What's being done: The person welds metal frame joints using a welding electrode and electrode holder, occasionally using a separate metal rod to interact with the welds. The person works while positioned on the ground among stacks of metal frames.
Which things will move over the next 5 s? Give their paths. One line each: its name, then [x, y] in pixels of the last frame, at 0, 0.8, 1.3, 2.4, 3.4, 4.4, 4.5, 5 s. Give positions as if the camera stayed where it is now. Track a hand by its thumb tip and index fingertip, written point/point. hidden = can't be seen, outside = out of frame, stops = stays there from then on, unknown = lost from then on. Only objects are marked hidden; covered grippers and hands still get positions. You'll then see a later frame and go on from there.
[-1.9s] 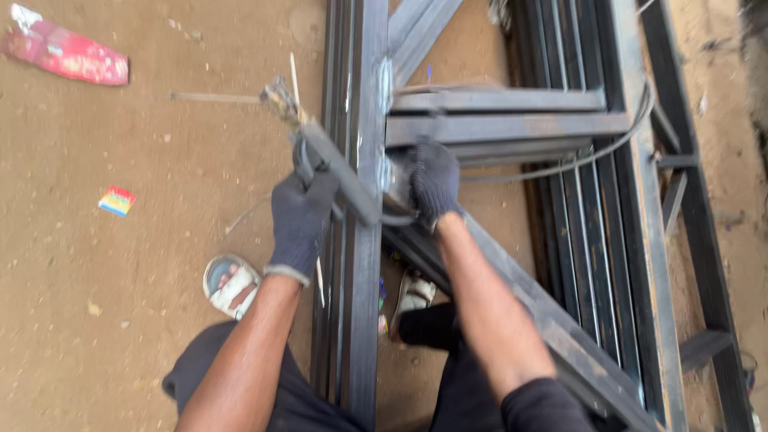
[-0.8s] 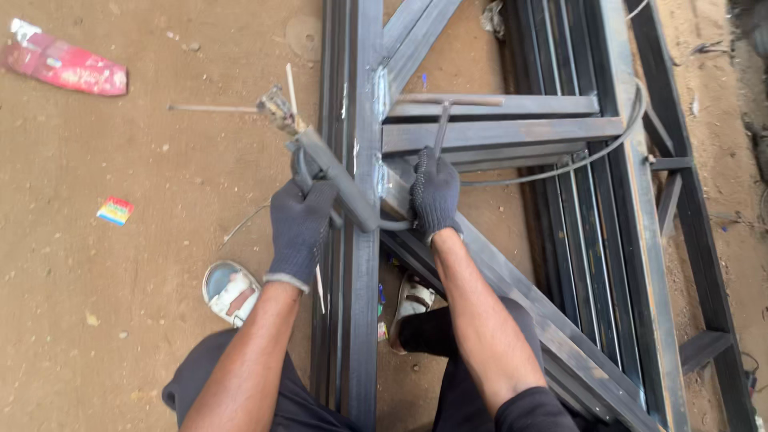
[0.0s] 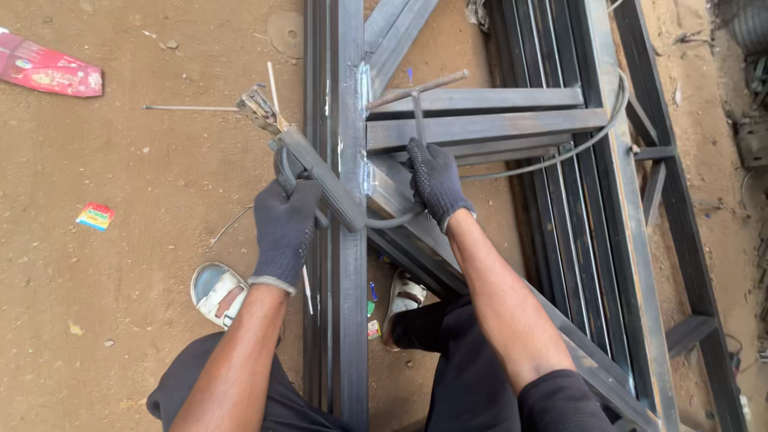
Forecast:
grey electrode holder with electrode and cable: [310, 162] [331, 164] [330, 166] [332, 178] [393, 206] [446, 212] stops
T-shaped metal rod: [418, 110] [427, 80] [441, 114] [448, 155] [431, 154] stops
long thin spare welding electrode: [289, 186] [311, 185] [310, 190] [310, 203] [371, 220] [403, 227] [400, 227] [396, 227]
left hand: [317, 182]/[323, 193] [334, 188]/[336, 202] [332, 191]/[335, 204] [335, 201]/[333, 214] [382, 243]/[384, 250] [428, 239]/[417, 253] [426, 235]/[415, 251] [423, 234]/[412, 249]
right hand: [417, 136]/[414, 162] [424, 97]/[411, 128] [434, 146]/[419, 172] [439, 167]/[429, 194] [405, 228]/[413, 207] [431, 251]/[458, 221] [430, 249]/[450, 222] [425, 247]/[444, 223]

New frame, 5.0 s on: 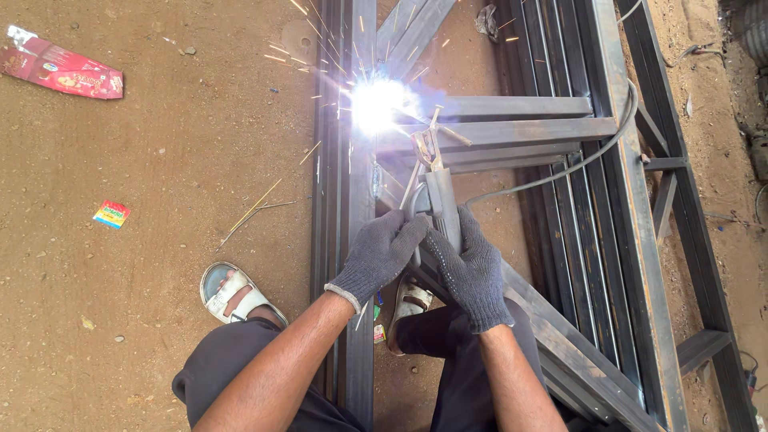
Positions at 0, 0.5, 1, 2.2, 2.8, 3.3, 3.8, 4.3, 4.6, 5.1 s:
grey electrode holder with electrode and cable: [443, 198] [440, 197] [447, 215] [439, 211] [442, 211] [443, 210] [439, 213] stops
left hand: [425, 220]/[414, 236] [422, 220]/[410, 235] [432, 241]/[411, 254] [419, 232]/[405, 251] [420, 233]/[407, 251] [419, 232]/[410, 249] [419, 234]/[407, 249] [423, 238]/[409, 255] [420, 239]/[408, 254] [413, 239]/[410, 255]
right hand: [427, 233]/[445, 211] [426, 234]/[447, 211] [432, 250]/[458, 221] [429, 256]/[460, 224] [431, 257]/[464, 227] [431, 254]/[461, 223] [431, 258]/[463, 230] [433, 258]/[463, 228] [431, 262]/[463, 233] [430, 263]/[458, 233]

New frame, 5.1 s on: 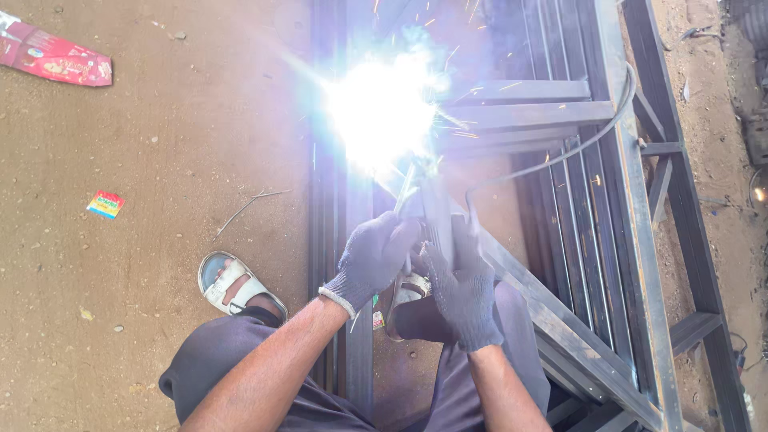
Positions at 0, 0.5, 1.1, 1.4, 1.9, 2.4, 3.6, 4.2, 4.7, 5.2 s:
grey electrode holder with electrode and cable: [437, 204] [436, 201] [435, 193] stops
long thin spare welding electrode: [396, 214] [395, 211] [392, 203] stops
left hand: [412, 227]/[408, 244] [415, 221]/[401, 238] [409, 212]/[400, 234] [405, 206]/[399, 223] [411, 210]/[405, 223] [408, 209]/[401, 229] [409, 210]/[401, 228] [408, 207]/[400, 227] [404, 202]/[404, 217] [409, 204]/[403, 221]
right hand: [428, 251]/[457, 221] [427, 247]/[458, 219] [424, 239]/[456, 209] [420, 232]/[452, 201] [423, 236]/[457, 206] [422, 238]/[454, 209] [422, 237]/[455, 207] [424, 236]/[457, 206] [419, 232]/[450, 203] [420, 232]/[451, 201]

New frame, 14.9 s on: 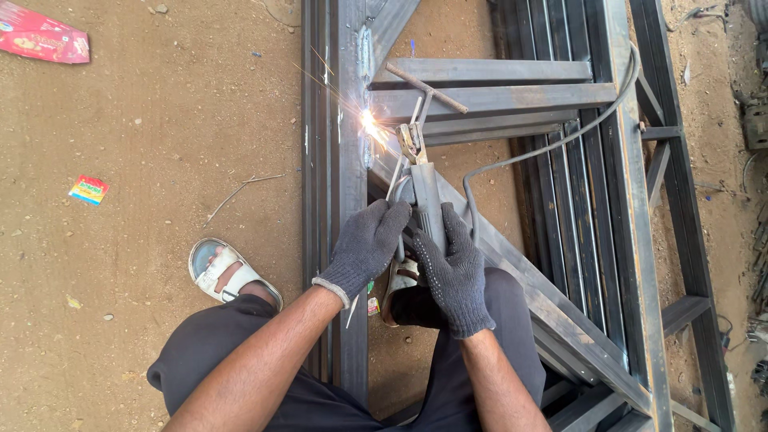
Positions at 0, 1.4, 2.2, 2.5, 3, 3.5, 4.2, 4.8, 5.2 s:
grey electrode holder with electrode and cable: [426, 193] [425, 195] [319, 194] [317, 182] [320, 181] [334, 173] [334, 176] [328, 172] [326, 174]
T-shaped metal rod: [425, 108] [425, 108] [425, 108] [430, 143] [445, 141] [480, 172] [436, 169] [410, 183] [428, 169]
long thin spare welding electrode: [384, 208] [383, 204] [282, 199] [276, 194] [277, 196] [289, 179] [288, 188] [284, 184] [281, 191]
left hand: [406, 206]/[400, 222] [401, 221]/[395, 224] [297, 226]/[298, 220] [296, 207]/[295, 208] [294, 199]/[292, 206] [306, 194]/[302, 198] [313, 200]/[299, 204] [309, 190]/[296, 197] [306, 192]/[292, 199]
right hand: [417, 236]/[443, 209] [413, 243]/[447, 210] [408, 229]/[420, 212] [413, 176]/[419, 187] [451, 171]/[443, 180] [454, 206]/[430, 221] [416, 211]/[401, 232] [405, 211]/[403, 226] [407, 211]/[403, 226]

